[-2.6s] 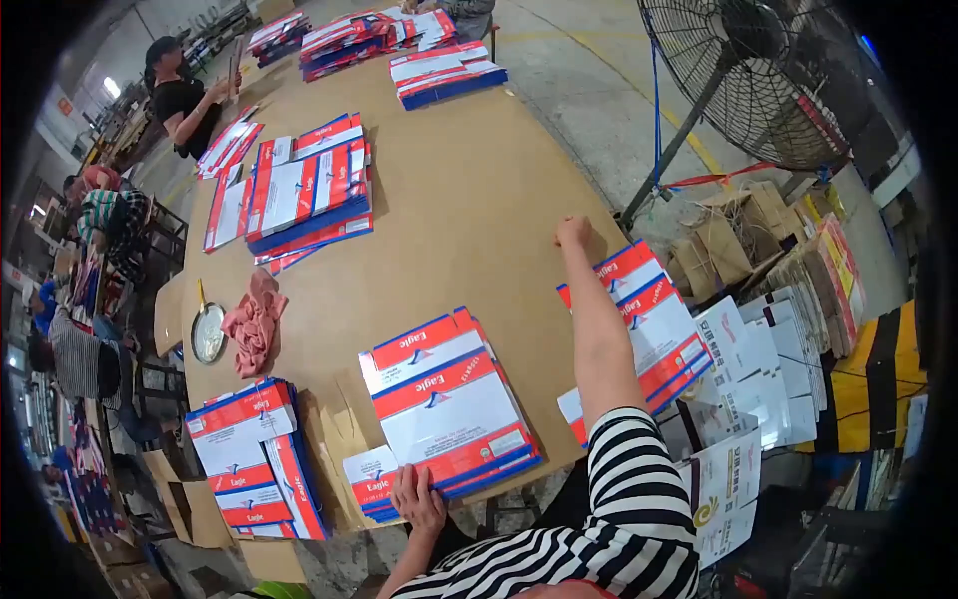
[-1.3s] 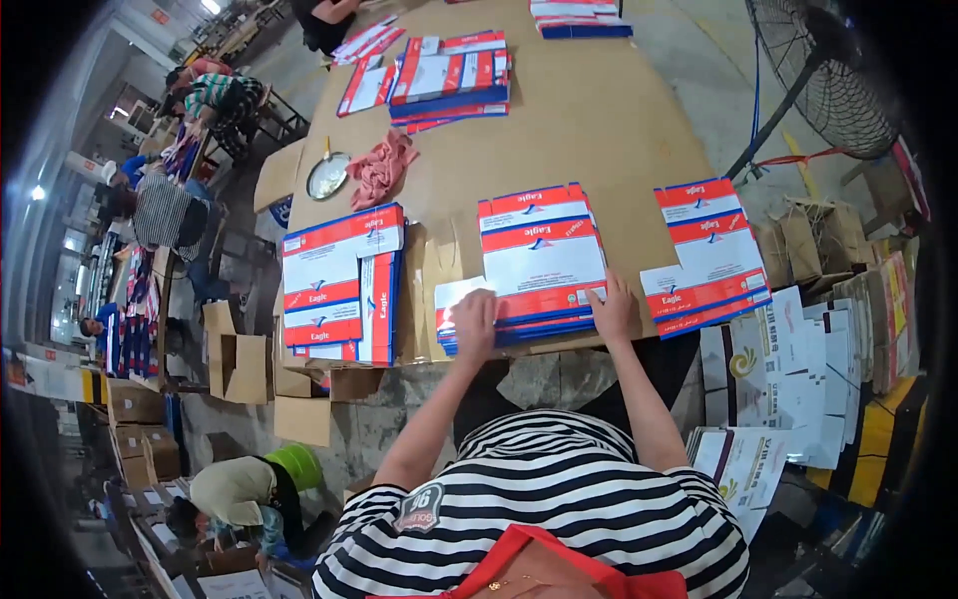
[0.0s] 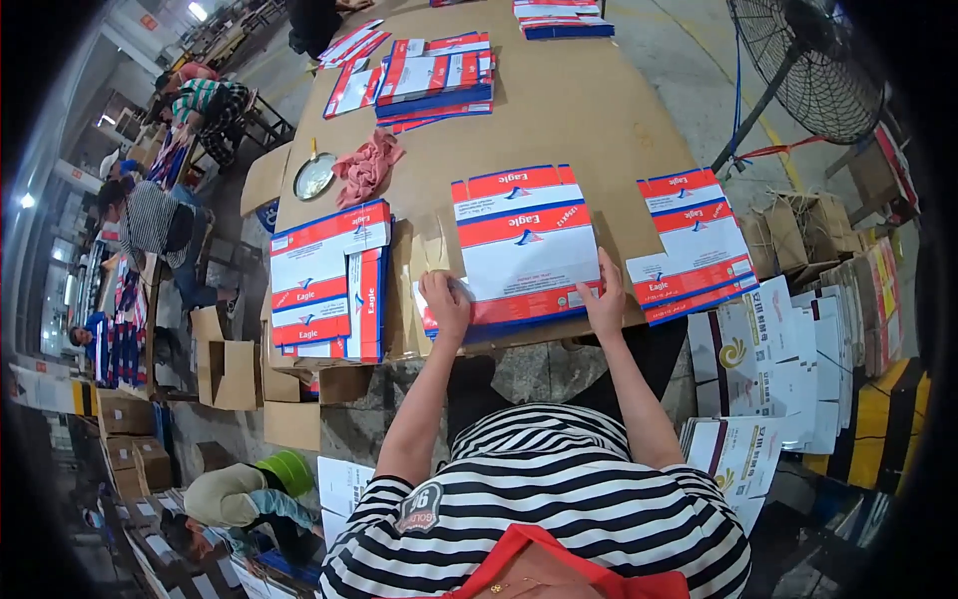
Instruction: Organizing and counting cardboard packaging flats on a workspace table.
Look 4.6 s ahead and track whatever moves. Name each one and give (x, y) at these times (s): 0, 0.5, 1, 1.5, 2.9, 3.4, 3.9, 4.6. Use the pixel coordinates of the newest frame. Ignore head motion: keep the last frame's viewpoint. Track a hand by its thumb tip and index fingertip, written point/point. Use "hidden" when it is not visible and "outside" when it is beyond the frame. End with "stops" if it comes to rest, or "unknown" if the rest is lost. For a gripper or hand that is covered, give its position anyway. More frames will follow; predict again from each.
red, white and blue Eagle carton flat: (524, 249) (537, 213) (556, 202) (567, 202) (524, 247) (515, 253) (541, 203) (526, 145)
left hand: (454, 288)/(455, 276) (437, 302)/(440, 295) (453, 319)/(450, 318) (452, 323)/(455, 330) (452, 314)/(453, 322) (447, 306)/(440, 306) (450, 270)/(441, 255) (467, 299)/(465, 279)
right hand: (582, 282)/(603, 252) (637, 260)/(653, 232) (692, 271)/(716, 240) (698, 278)/(723, 251) (601, 244)/(601, 224) (596, 243)/(594, 225) (618, 229)/(619, 216) (579, 185)/(586, 184)

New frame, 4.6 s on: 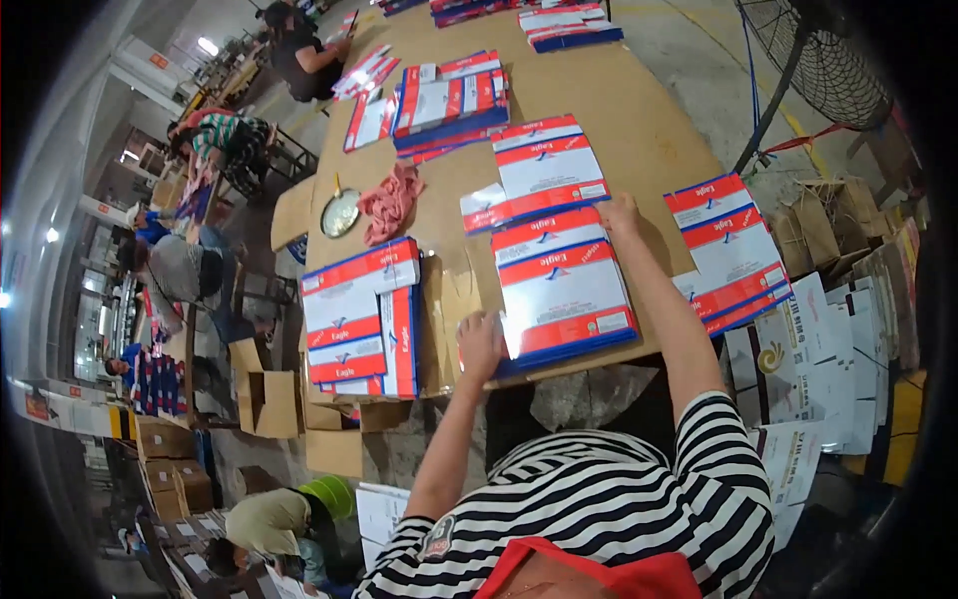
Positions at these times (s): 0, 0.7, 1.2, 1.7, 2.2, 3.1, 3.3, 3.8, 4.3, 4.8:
red, white and blue Eagle carton flat: (560, 289) (563, 302) (566, 305) (570, 272) (573, 281) (572, 258) (590, 272) (673, 261) (718, 239) (725, 240)
left hand: (499, 331)/(496, 311) (492, 332)/(494, 314) (493, 330)/(498, 318) (489, 360)/(490, 330) (475, 370)/(471, 365) (495, 371)/(489, 357) (504, 375)/(500, 354) (590, 330)/(587, 299) (495, 341)/(487, 324) (495, 333)/(493, 309)
right hand: (605, 204)/(612, 202) (606, 335)/(619, 310) (619, 346)/(630, 328) (656, 336)/(650, 324) (714, 370)/(716, 349) (692, 302)/(685, 275) (692, 298)/(682, 273) (662, 321)/(672, 294) (720, 273)/(725, 275) (612, 323)/(622, 305)

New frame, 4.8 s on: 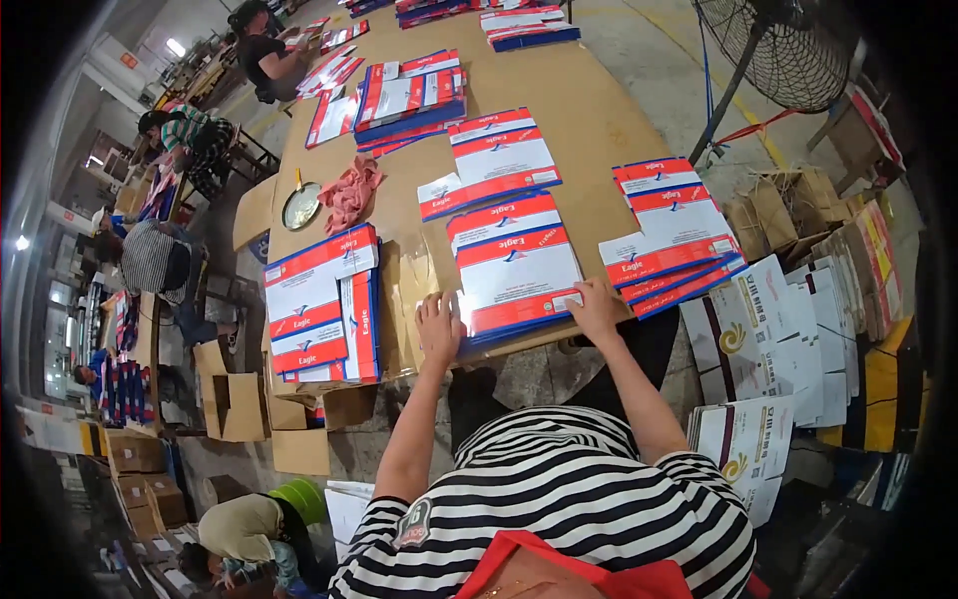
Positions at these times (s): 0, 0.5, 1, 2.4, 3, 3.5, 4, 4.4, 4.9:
red, white and blue Eagle carton flat: (513, 265) (505, 268) (512, 288) (492, 217) (651, 214) (700, 225) (708, 213) stops
red, white and blue Eagle carton flat: hidden hidden hidden hidden (531, 264) (531, 264) (531, 264) (520, 285) (542, 206)
left hand: (453, 316)/(450, 292) (455, 313)/(450, 289) (443, 319)/(444, 296) (453, 370)/(430, 378) (515, 282)/(500, 267) (453, 317)/(451, 300) (447, 310)/(448, 291) (446, 310)/(447, 302) (442, 330)/(439, 323)
right hand: (567, 302)/(576, 284) (571, 280)/(577, 267) (571, 292)/(568, 279) (690, 302)/(685, 271) (601, 281)/(610, 257) (672, 250)/(679, 246) (563, 293)/(576, 273) (576, 292)/(575, 284) (644, 262)/(642, 243)

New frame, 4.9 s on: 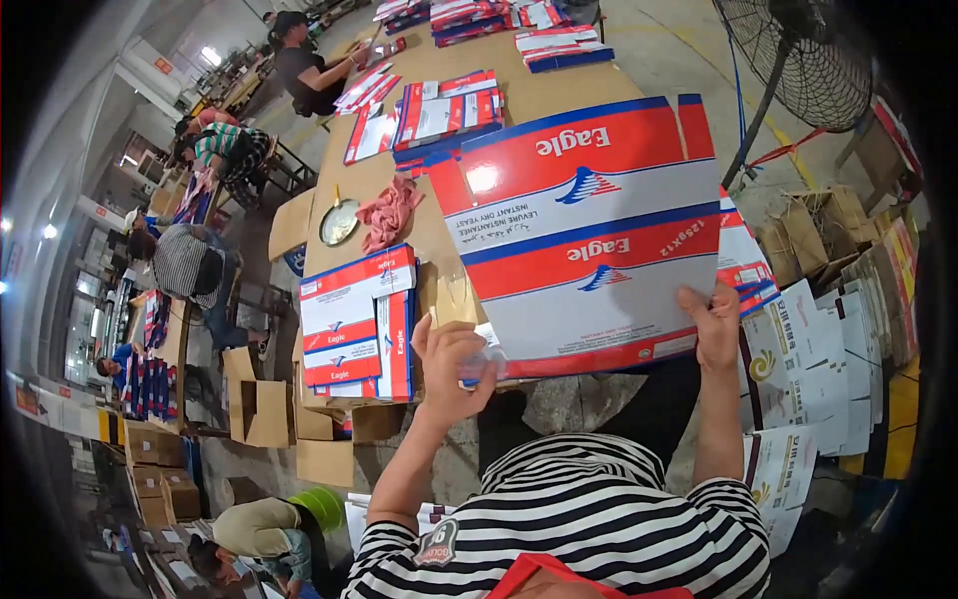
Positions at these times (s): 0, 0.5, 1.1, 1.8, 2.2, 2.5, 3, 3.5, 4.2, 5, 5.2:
red, white and blue Eagle carton flat: (587, 247) (588, 250) (605, 241) (619, 260) (605, 279) (584, 270) (611, 234) (706, 242) stops
red, white and blue Eagle carton flat: hidden hidden hidden hidden (510, 328) (510, 328) (510, 328) (510, 328) (510, 328) (540, 309) (544, 304)
left hand: (478, 354)/(476, 348) (477, 370)/(469, 377) (523, 325)/(506, 314) (536, 336)/(530, 315) (529, 344)/(535, 326) (524, 345)/(528, 326) (537, 341)/(546, 326) (517, 338)/(507, 319) (502, 333)/(497, 312) (493, 341)/(491, 318) (486, 337)/(486, 318)
right hand: (679, 292)/(678, 273) (717, 320)/(717, 293) (708, 248)/(698, 226) (643, 308)/(632, 294) (614, 306)/(603, 288) (596, 321)/(591, 303) (642, 307)/(641, 288) (723, 274)/(718, 267) (623, 303)/(630, 281) (611, 314)/(612, 304) (620, 311)/(617, 299)

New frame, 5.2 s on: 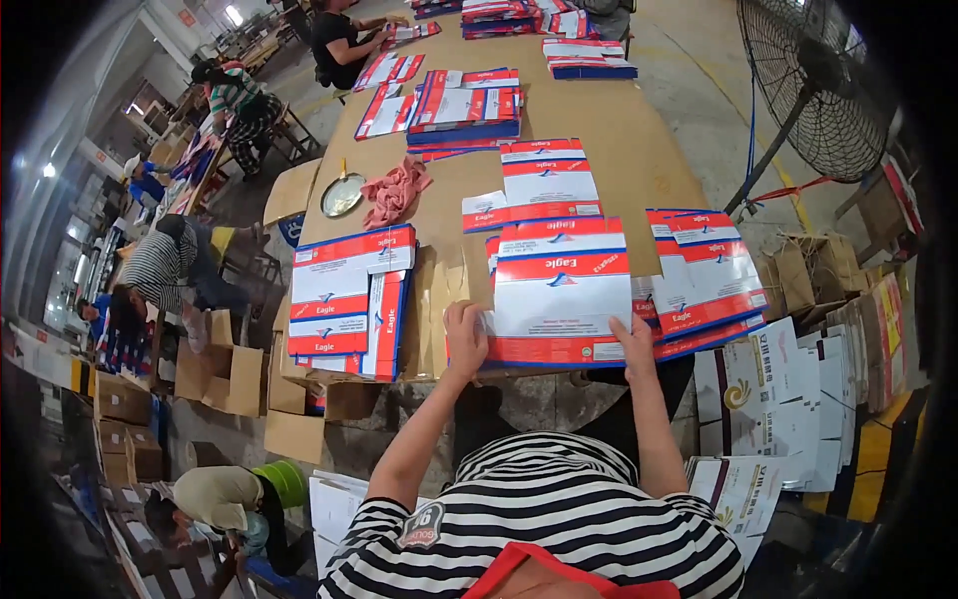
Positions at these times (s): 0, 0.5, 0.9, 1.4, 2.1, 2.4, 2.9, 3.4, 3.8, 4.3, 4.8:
red, white and blue Eagle carton flat: (558, 294) (718, 173) (661, 245) (668, 262) (707, 221) (691, 239) (692, 266) (768, 279) stops
red, white and blue Eagle carton flat: hidden hidden hidden hidden (535, 288) (535, 288) (535, 288) (539, 305) (582, 267) (651, 224) (648, 230)
left hand: (478, 328)/(481, 309) (465, 336)/(473, 327) (475, 353)/(484, 354) (491, 363)/(500, 365) (520, 345)/(530, 337) (498, 324)/(495, 299) (478, 330)/(481, 308) (469, 333)/(470, 319) (470, 338)/(472, 323) (482, 355)/(472, 348) (472, 362)/(470, 369)
right hand: (612, 319)/(611, 308) (673, 329)/(672, 309) (709, 353)/(714, 324) (720, 350)/(728, 327) (741, 289)/(747, 271) (744, 260)/(743, 251) (734, 272)/(744, 268) (598, 328)/(611, 305) (656, 308)/(653, 294) (713, 323)/(713, 294) (724, 327)/(724, 296)

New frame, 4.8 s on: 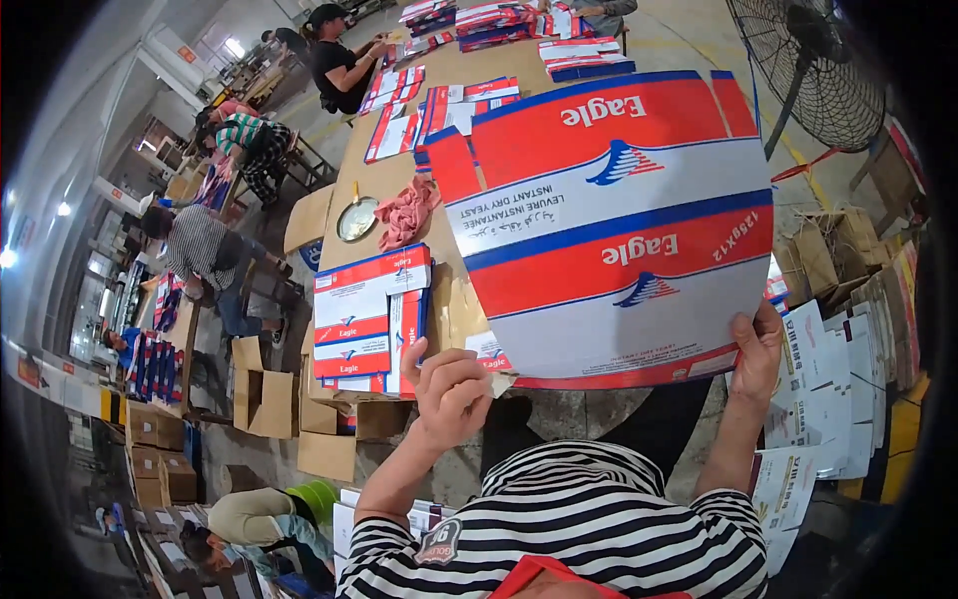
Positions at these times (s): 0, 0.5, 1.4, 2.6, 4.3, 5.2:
red, white and blue Eagle carton flat: (614, 243) (616, 248) (560, 184) (556, 195) hidden hidden
red, white and blue Eagle carton flat: hidden hidden (556, 302) (568, 313) (548, 197) (557, 208)
left hand: (485, 377)/(481, 384) (480, 376)/(478, 387) (488, 323)/(471, 303) (499, 350)/(505, 329) (500, 336)/(492, 308) (498, 358)/(496, 331)
right hand: (737, 324)/(736, 291) (728, 303)/(723, 277) (601, 207)/(593, 208) (616, 335)/(618, 320) (594, 197)/(592, 205) (606, 332)/(617, 316)

